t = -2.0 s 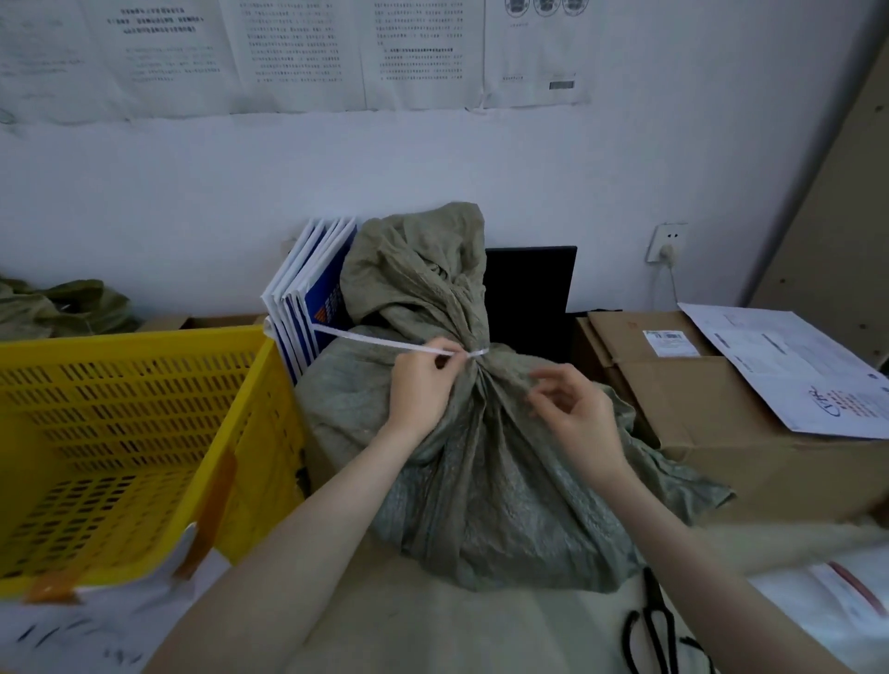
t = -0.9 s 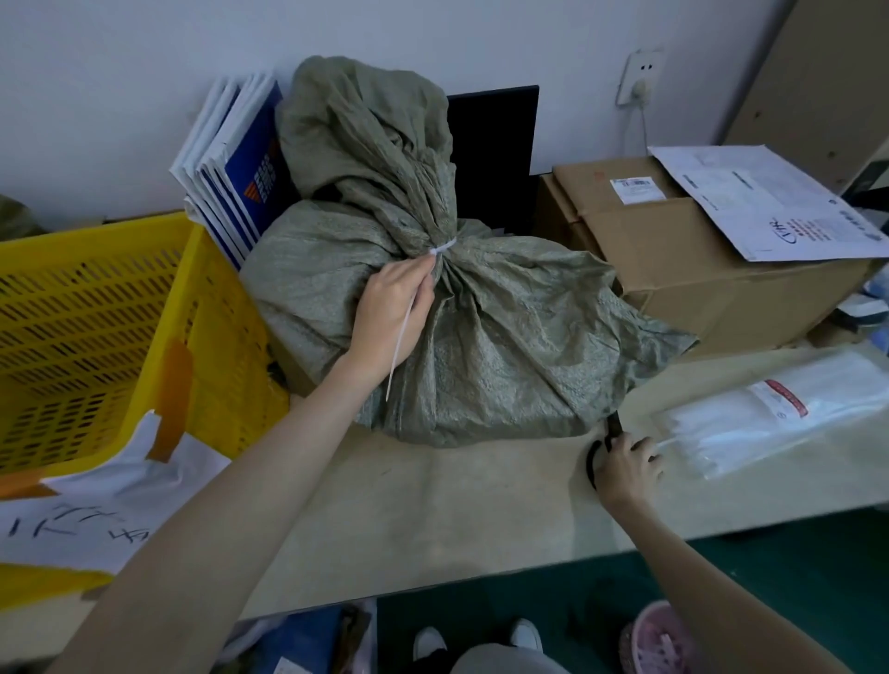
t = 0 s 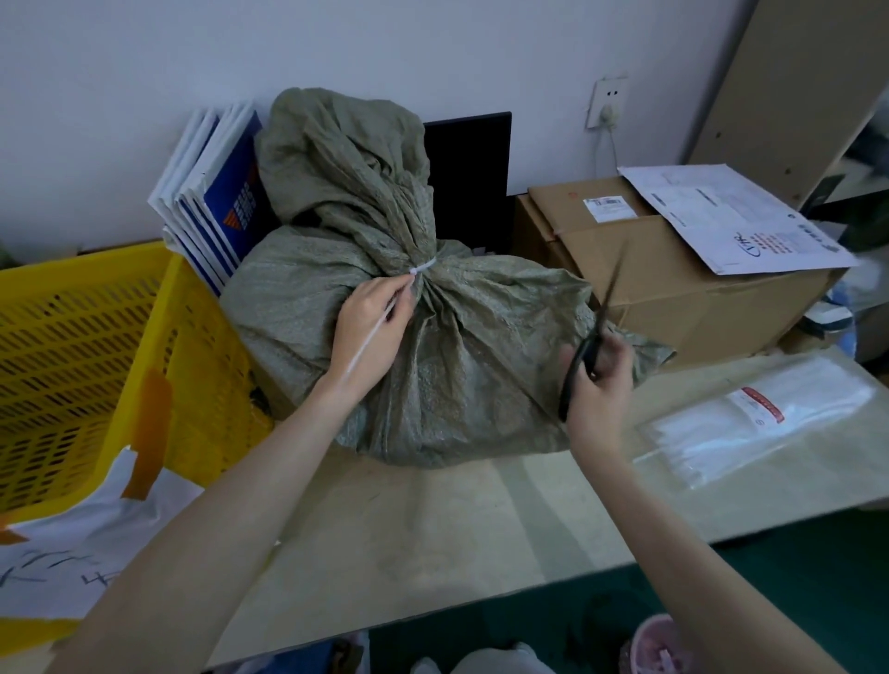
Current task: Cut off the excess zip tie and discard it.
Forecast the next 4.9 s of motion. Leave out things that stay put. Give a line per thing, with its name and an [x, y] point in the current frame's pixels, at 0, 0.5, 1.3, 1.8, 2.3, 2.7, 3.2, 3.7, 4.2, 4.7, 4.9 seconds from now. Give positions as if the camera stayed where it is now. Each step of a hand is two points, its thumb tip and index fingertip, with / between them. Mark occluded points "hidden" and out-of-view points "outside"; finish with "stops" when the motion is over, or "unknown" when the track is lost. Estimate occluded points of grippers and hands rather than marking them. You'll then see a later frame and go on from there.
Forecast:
black scissors: [590, 347] [483, 319] [465, 299] [462, 280] [457, 269] [458, 276] [462, 276] [492, 286] [606, 393] [637, 443] [641, 467]
white zip tie tail: [378, 325] [328, 281] [326, 296] [333, 296] [343, 309] [329, 306] [320, 290] [324, 292] [421, 356] [467, 420] [499, 441]
left hand: [406, 290]/[411, 276] [373, 261]/[375, 291] [351, 275]/[364, 299] [364, 266]/[373, 297] [374, 270]/[381, 299] [352, 270]/[366, 295] [334, 269]/[353, 293] [339, 267]/[360, 291] [440, 337]/[451, 363] [488, 404]/[492, 432] [519, 427]/[522, 455]
right hand: [569, 348]/[587, 337] [467, 314]/[461, 340] [458, 288]/[438, 353] [449, 265]/[433, 326] [445, 259]/[424, 323] [446, 258]/[435, 323] [439, 266]/[447, 324] [482, 274]/[460, 324] [579, 377]/[568, 399] [621, 419]/[602, 437] [623, 459]/[636, 462]

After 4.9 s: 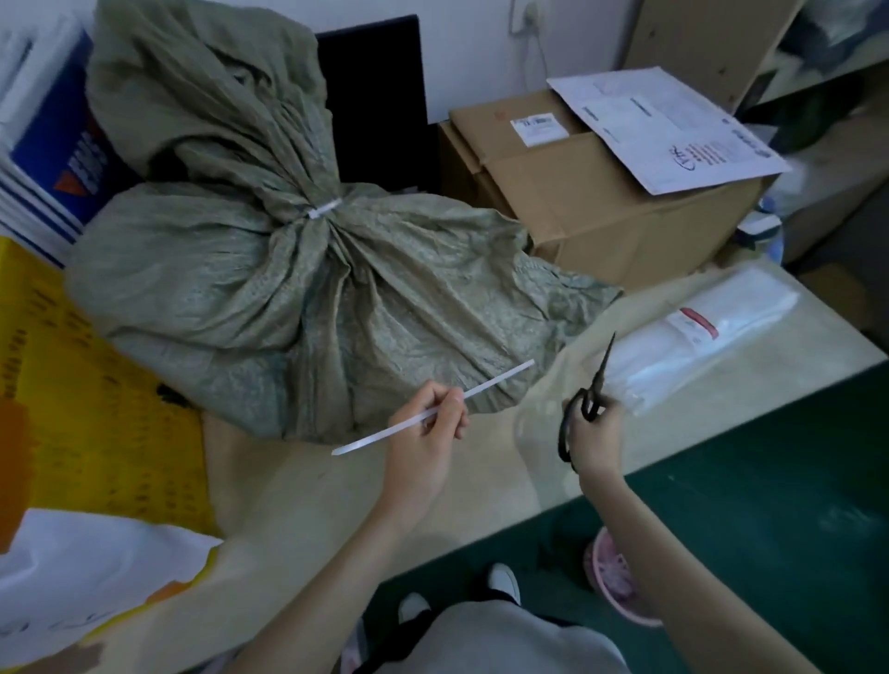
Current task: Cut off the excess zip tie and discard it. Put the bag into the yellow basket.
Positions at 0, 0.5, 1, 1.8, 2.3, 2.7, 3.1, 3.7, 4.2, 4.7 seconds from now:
black scissors: [586, 406] [571, 390] stops
white zip tie tail: [433, 410] [455, 435] [481, 467] [661, 590] [639, 572] hidden hidden hidden hidden hidden
left hand: [454, 391]/[459, 421] [476, 418]/[476, 448] [507, 456]/[508, 479] [618, 566]/[613, 585] [613, 563]/[617, 578] [639, 567]/[642, 572] [689, 592]/[701, 606] [590, 527]/[616, 537] [390, 475]/[412, 472] [213, 370]/[233, 364]
right hand: [569, 400]/[582, 400] [558, 384]/[574, 380] [558, 444]/[550, 452] [721, 614]/[719, 606] [690, 635]/[693, 622] [712, 648]/[715, 633] [775, 669]/[779, 650] [688, 532]/[681, 522] [488, 445]/[475, 436] [339, 332]/[325, 321]

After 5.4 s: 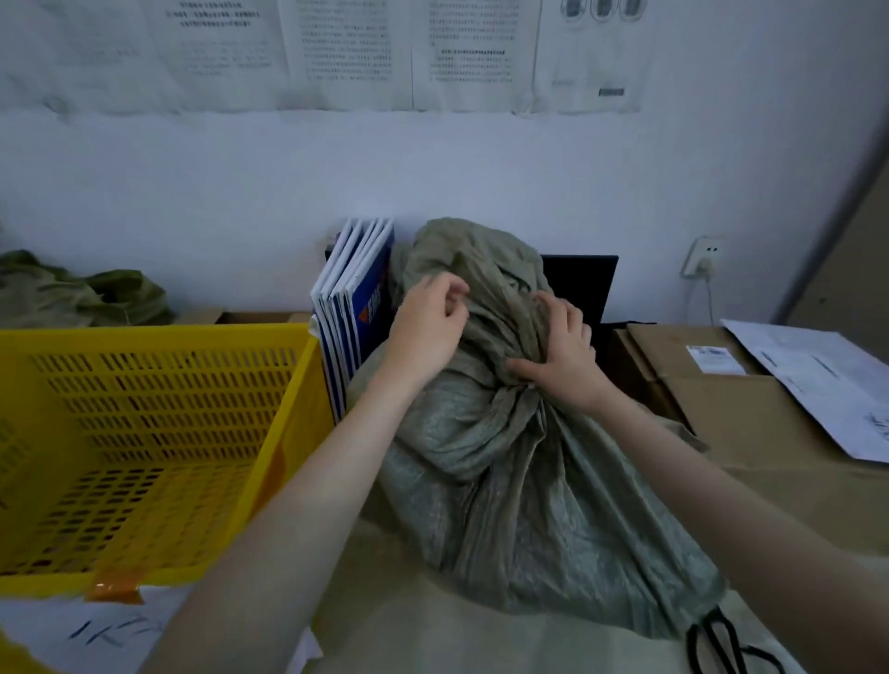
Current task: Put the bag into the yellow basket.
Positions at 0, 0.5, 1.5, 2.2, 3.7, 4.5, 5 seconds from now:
gray-green woven sack: [521, 438] [513, 439] [501, 433] [505, 426] [515, 371] [501, 130] [398, 46]
left hand: [463, 301]/[469, 286] [471, 334]/[529, 263] [471, 306]/[451, 304] [534, 413]/[480, 328] [487, 228]/[476, 222] outside outside
right hand: [503, 362]/[537, 294] [509, 392]/[554, 335] [547, 331]/[568, 330] [567, 333]/[561, 318] [646, 301]/[627, 302] [730, 13]/outside outside

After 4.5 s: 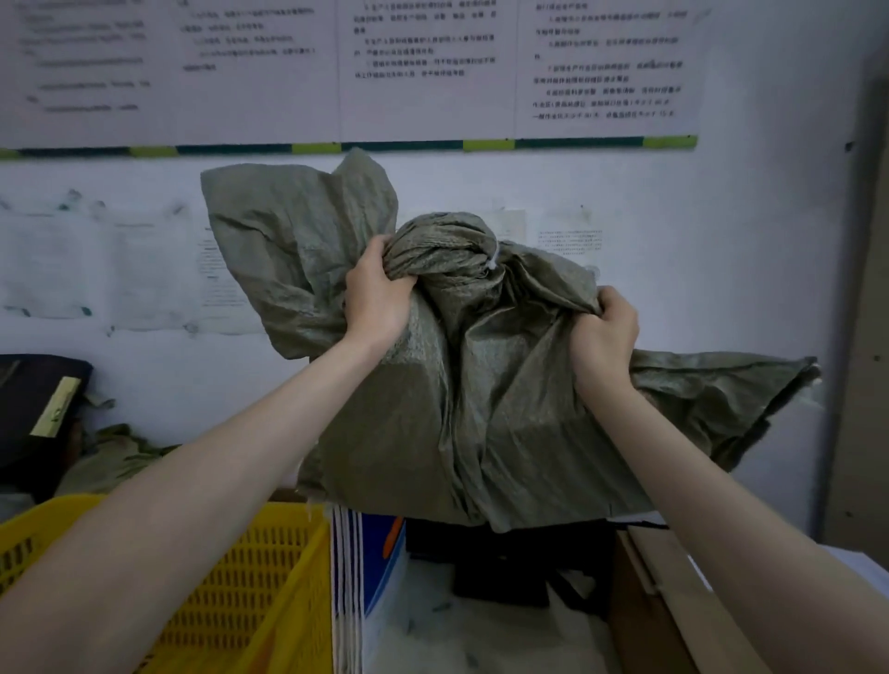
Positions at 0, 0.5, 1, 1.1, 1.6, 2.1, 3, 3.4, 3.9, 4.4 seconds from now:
gray-green woven sack: [479, 368] [357, 332] [158, 356] [114, 370] outside outside [45, 606] [18, 621] [27, 625] [40, 632]
left hand: [406, 269]/[403, 239] [269, 230]/[256, 195] [60, 219]/[42, 170] [6, 234]/outside outside outside [29, 591]/[41, 523] outside/[31, 539] [38, 572]/[44, 536] [119, 489]/[147, 480]
right hand: [590, 332]/[576, 317] [496, 263]/[479, 237] [315, 297]/[291, 262] [269, 305]/[239, 275] [140, 367]/[111, 350] [143, 455]/[121, 446] [211, 597]/[211, 601] [224, 621]/[230, 618] [189, 609]/[213, 591] [71, 581]/[138, 555]

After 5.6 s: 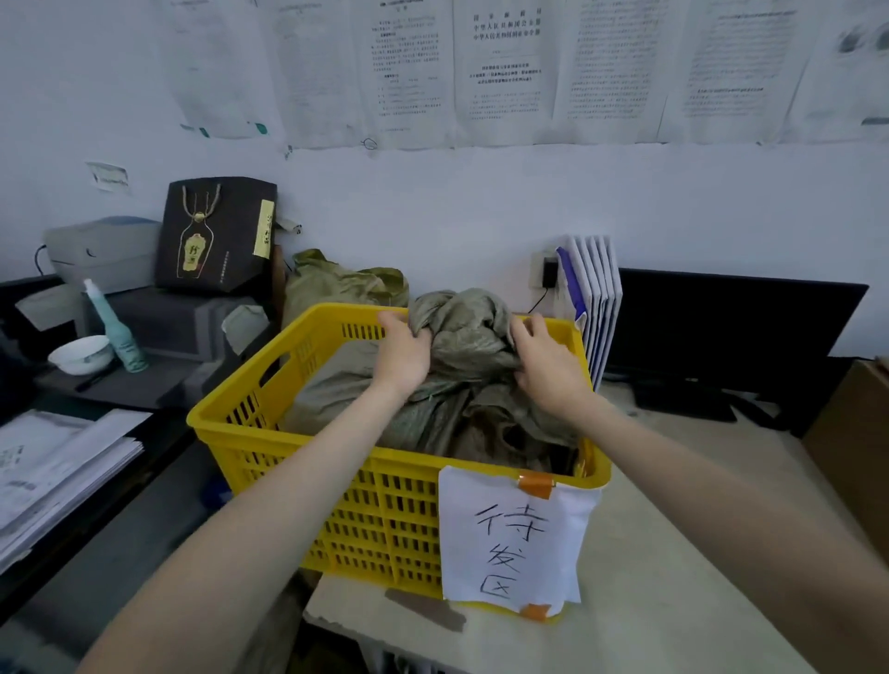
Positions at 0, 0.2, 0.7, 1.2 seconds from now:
gray-green woven sack: [444, 389] [446, 395] [431, 400] [444, 410]
left hand: [423, 330]/[407, 318] [412, 372]/[449, 326] [427, 422]/[451, 457] [432, 376]/[450, 397]
right hand: [522, 368]/[507, 321] [511, 385]/[493, 357] [515, 456]/[485, 462] [533, 407]/[518, 411]

